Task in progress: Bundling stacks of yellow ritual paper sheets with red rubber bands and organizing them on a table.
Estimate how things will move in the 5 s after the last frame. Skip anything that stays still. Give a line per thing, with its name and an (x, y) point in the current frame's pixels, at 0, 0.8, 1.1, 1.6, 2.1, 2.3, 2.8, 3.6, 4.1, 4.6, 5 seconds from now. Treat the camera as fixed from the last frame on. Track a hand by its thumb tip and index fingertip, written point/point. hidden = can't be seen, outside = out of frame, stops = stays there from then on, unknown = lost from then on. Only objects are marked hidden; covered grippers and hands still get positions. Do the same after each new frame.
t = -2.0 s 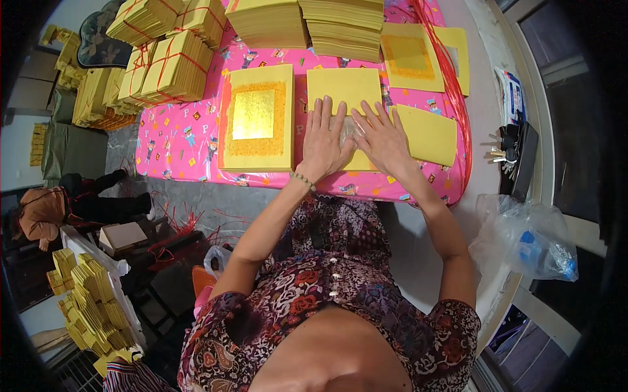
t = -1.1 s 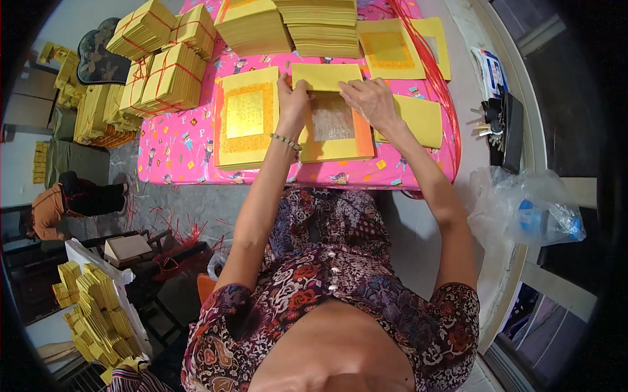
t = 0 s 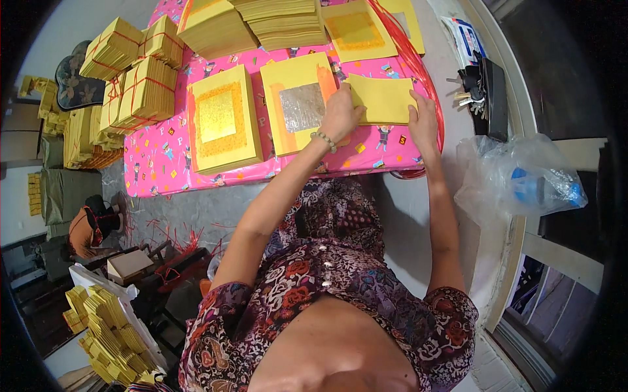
bunch of yellow silver-foil sheets: (301, 105) (301, 105) (301, 105) (297, 107) (297, 107) (297, 107) (297, 106) (282, 107) (277, 105) (285, 81) (290, 72)
left hand: (363, 111)/(348, 93) (318, 150)/(312, 131) (317, 150)/(312, 135) (316, 145)/(312, 140) (315, 143)/(310, 140) (316, 143)/(311, 140) (317, 142)/(312, 139) (316, 136)/(313, 124) (315, 131)/(313, 112) (328, 131)/(325, 103) (334, 117)/(319, 84)
right hand: (411, 106)/(413, 90) (368, 124)/(365, 112) (349, 143)/(346, 132) (350, 137)/(351, 131) (350, 136)/(351, 133) (349, 137)/(351, 133) (351, 137)/(352, 131) (336, 127)/(327, 119) (339, 97)/(335, 92) (326, 63)/(325, 60) (316, 56)/(317, 54)

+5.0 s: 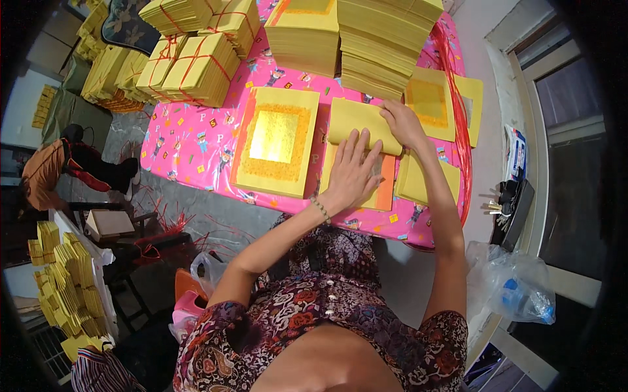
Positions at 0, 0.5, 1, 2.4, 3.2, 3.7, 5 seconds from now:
bunch of yellow silver-foil sheets: (365, 125) (364, 139) (359, 157) (358, 178) (357, 184) (356, 186) (346, 151)
left hand: (379, 177)/(380, 143) (367, 183)/(361, 158) (347, 156)/(327, 127) (349, 185)/(336, 157) (349, 190)/(337, 161) (345, 192)/(336, 163) (363, 180)/(359, 165)
right hand: (382, 111)/(383, 108) (399, 140)/(397, 134) (393, 161)/(388, 153) (376, 183)/(379, 190) (374, 185)/(376, 193) (373, 187)/(376, 195) (371, 208)/(376, 181)

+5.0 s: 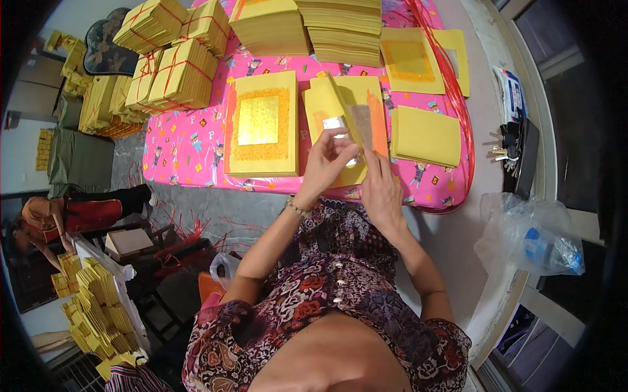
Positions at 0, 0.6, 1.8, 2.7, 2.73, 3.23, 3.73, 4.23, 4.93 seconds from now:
bunch of yellow silver-foil sheets: (334, 123) (336, 133) stops
left hand: (356, 149)/(350, 135) (354, 151)/(356, 145) (360, 151)/(361, 148) (360, 152)/(361, 150) (361, 152)/(361, 150) (362, 153)/(361, 151) (364, 156)/(362, 151) (357, 152)/(352, 146) (354, 152)/(350, 146)
right hand: (371, 176)/(369, 147) (358, 180)/(370, 152) unknown

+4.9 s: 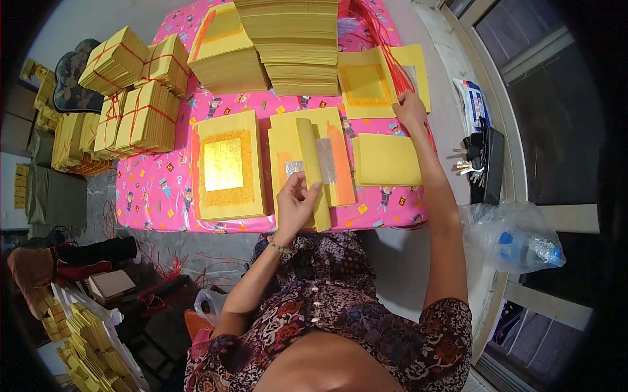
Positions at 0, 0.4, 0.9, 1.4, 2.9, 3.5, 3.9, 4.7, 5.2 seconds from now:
bunch of yellow silver-foil sheets: (300, 167) (299, 166) (299, 165) (283, 155) (294, 161) (309, 155) (322, 154) (332, 164) (324, 158)
yellow gold-foil sheet: (366, 84) (363, 86) (395, 70) (338, 145) hidden hidden hidden hidden hidden
left hand: (318, 184)/(314, 178) (318, 183)/(314, 177) (323, 181)/(317, 177) (294, 176)/(297, 165) (279, 203)/(278, 177) (297, 196)/(293, 185) (293, 196)/(297, 178) (322, 191)/(321, 184) (287, 191)/(274, 173)
right hand: (394, 105)/(402, 101) (392, 98)/(392, 95) (428, 95)/(430, 90) (382, 180)/(388, 172) (349, 136)/(348, 121) (353, 93)/(329, 108) (349, 90)/(334, 110) (357, 121)/(337, 127) (351, 92)/(336, 109)

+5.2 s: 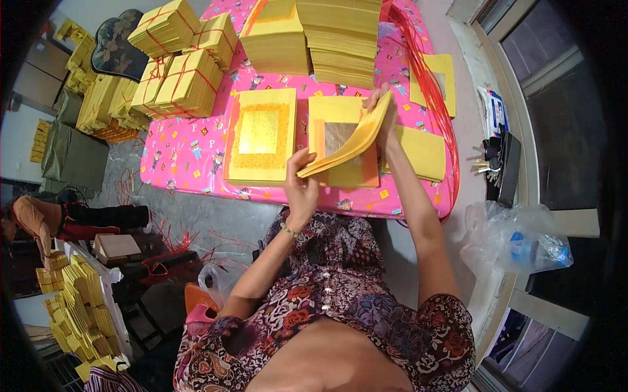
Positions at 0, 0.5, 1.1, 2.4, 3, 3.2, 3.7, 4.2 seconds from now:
left hand: (316, 169)/(306, 149) (316, 164)/(301, 146) (348, 158)/(346, 138) (345, 135)/(350, 129) (349, 148)/(340, 120) (350, 150)/(342, 127) (348, 136)/(345, 121) (340, 128)/(338, 127)
right hand: (387, 85)/(372, 100) (391, 85)/(358, 98) (358, 111)/(338, 115) (372, 143)/(368, 134) (371, 154)/(375, 134) (374, 158)/(377, 135) (370, 141)/(364, 133) (358, 131)/(353, 127)

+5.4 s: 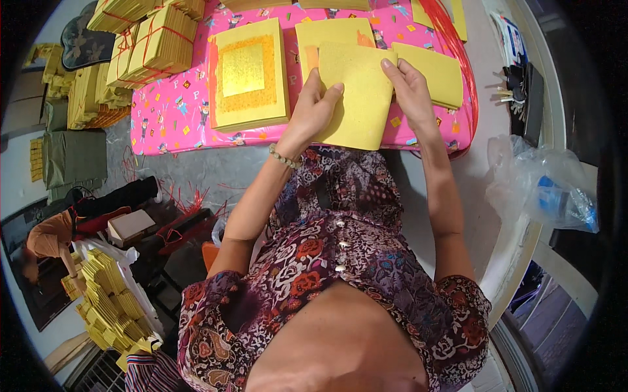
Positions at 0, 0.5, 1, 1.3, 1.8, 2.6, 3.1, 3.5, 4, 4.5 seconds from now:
bunch of yellow silver-foil sheets: (353, 96) (354, 100) (354, 95) (365, 119) (382, 117) (420, 81) (418, 79) (421, 77) stops
left hand: (341, 86)/(336, 71) (342, 86)/(339, 76) (342, 84)/(339, 76) (354, 106)/(348, 93) (377, 106)/(375, 91) (409, 70)/(397, 51) (412, 69)/(398, 49) (390, 66)/(383, 48) (350, 118)/(348, 102) (349, 113)/(347, 107)
right hand: (383, 64)/(374, 67) (372, 111)/(363, 114) (369, 137)/(362, 135) (398, 109)/(389, 101) (420, 117)/(417, 113) (442, 94)/(451, 95) (408, 90)/(427, 68) unknown

